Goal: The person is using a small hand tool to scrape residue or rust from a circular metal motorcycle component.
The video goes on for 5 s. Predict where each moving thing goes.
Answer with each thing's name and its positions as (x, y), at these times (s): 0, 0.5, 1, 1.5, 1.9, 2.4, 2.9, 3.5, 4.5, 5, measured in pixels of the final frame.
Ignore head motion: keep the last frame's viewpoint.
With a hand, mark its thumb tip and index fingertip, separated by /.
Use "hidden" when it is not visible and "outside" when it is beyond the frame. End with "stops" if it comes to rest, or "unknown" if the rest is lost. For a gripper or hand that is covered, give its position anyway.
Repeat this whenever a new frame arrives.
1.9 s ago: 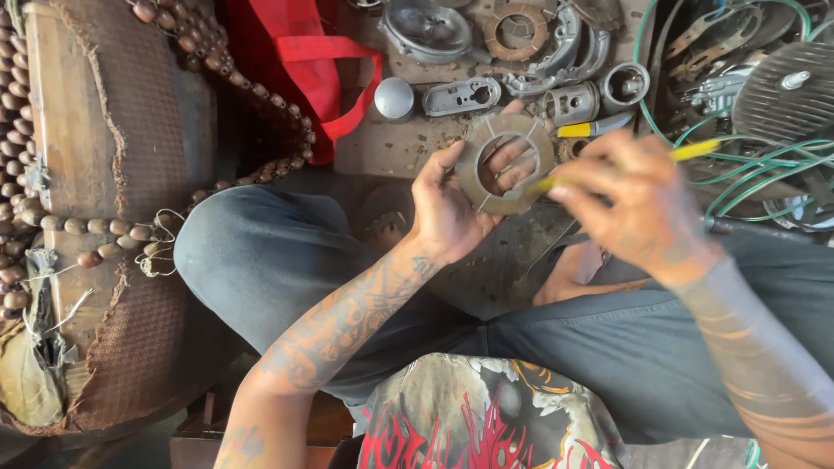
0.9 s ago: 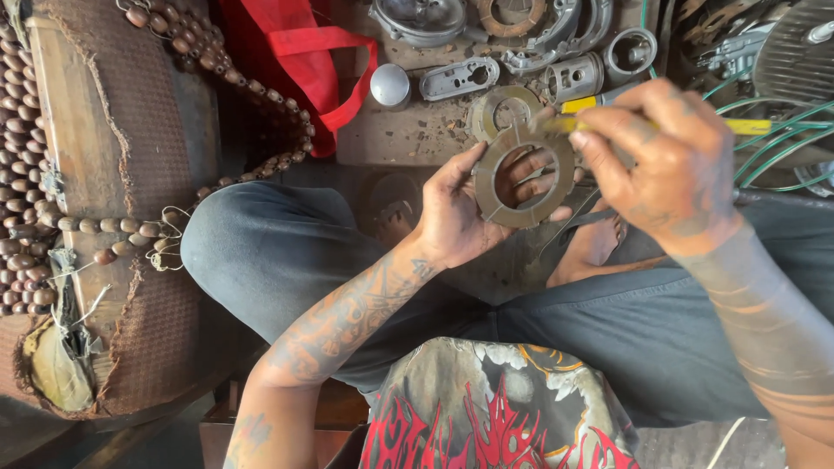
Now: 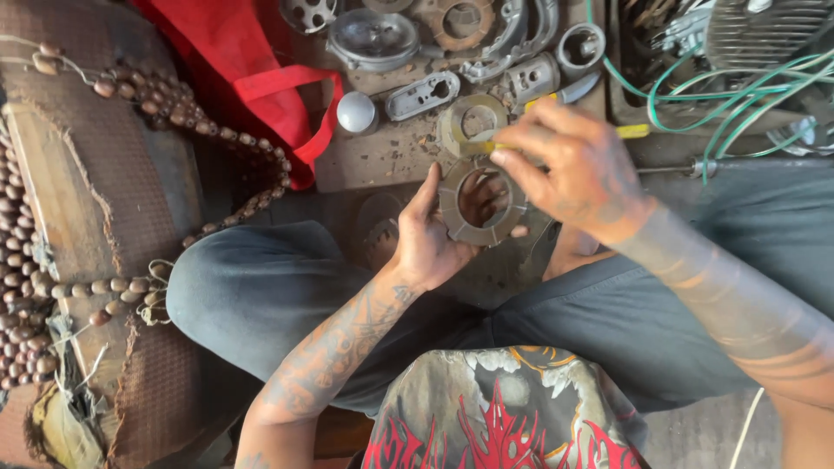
round metal clutch plate: (482, 199) (480, 200) (473, 203) (475, 204) (476, 200) (475, 195) (460, 207) (458, 200) (454, 199) (460, 194)
small yellow-handled brush: (558, 139) (533, 164) (517, 174) (544, 142) (521, 172) (539, 145) (499, 188) (496, 191) (496, 199) (507, 155)
left hand: (435, 163)/(497, 158) (426, 151)/(479, 172) (427, 161)/(482, 167) (428, 155)/(483, 164) (434, 163)/(495, 151) (432, 161)/(491, 155) (427, 159)/(480, 158) (423, 162)/(477, 157) (417, 160)/(469, 147) (418, 160)/(468, 155)
right hand: (489, 163)/(492, 154) (480, 171)/(471, 164) (464, 192)/(457, 184) (479, 163)/(471, 156) (466, 194)/(460, 184) (476, 171)/(473, 156) (453, 197)/(446, 188) (454, 203)/(449, 189) (449, 205)/(445, 190) (452, 167)/(448, 155)

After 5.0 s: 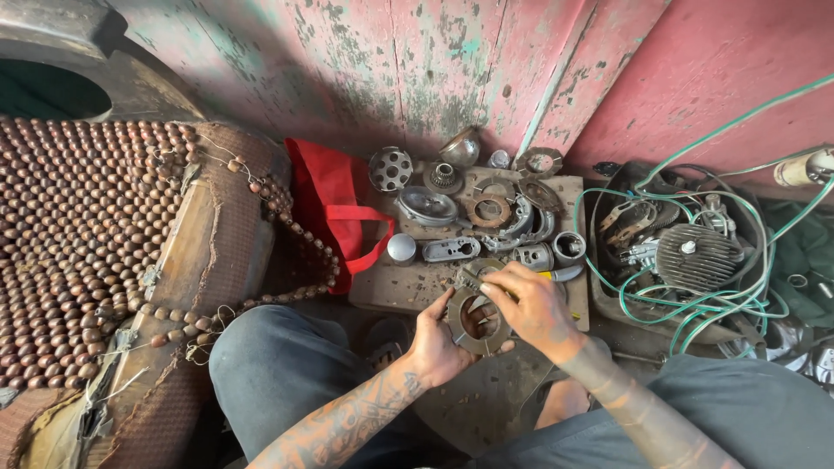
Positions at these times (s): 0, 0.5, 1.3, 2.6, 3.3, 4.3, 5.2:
round metal clutch plate: (478, 319) (468, 320) (476, 320) (474, 321) (468, 324) (468, 328) (458, 329)
small yellow-handled brush: (519, 296) (504, 322) (518, 301) (515, 307) (510, 322) (499, 329) (509, 326)
left hand: (453, 287)/(489, 292) (450, 290)/(486, 278) (451, 289)/(487, 285) (449, 291)/(486, 291) (452, 292)/(482, 295) (451, 297)/(483, 295) (442, 301)/(467, 294)
right hand: (479, 294)/(475, 287) (468, 314)/(466, 311) (478, 300)/(478, 299) (476, 304)/(477, 306) (468, 318)/(473, 322) stops

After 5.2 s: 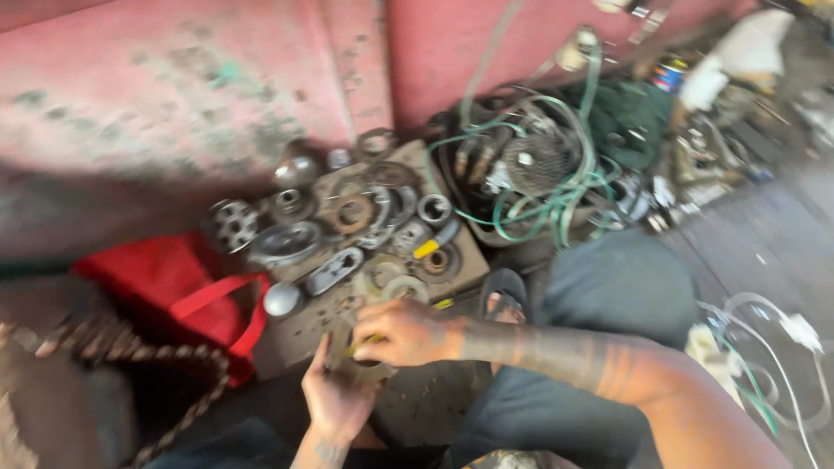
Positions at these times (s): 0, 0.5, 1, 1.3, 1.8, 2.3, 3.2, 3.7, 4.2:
small yellow-handled brush: (397, 326) (393, 300) (392, 314) (387, 319) (392, 302) (388, 299) (387, 321) (391, 297) (388, 313)
left hand: (331, 336)/(353, 314) (318, 328)/(345, 315) (321, 335)/(344, 319) (325, 326)/(349, 315) (322, 326)/(351, 315) (318, 324)/(343, 315) (333, 324)/(357, 312) unknown
right hand: (356, 345)/(360, 344) (355, 326)/(353, 322) (357, 338)/(362, 336) (352, 343)/(357, 342) (357, 323)/(351, 320) (354, 321)/(352, 317) (358, 339)/(356, 340) (356, 320)/(350, 316) (354, 341)/(352, 332)

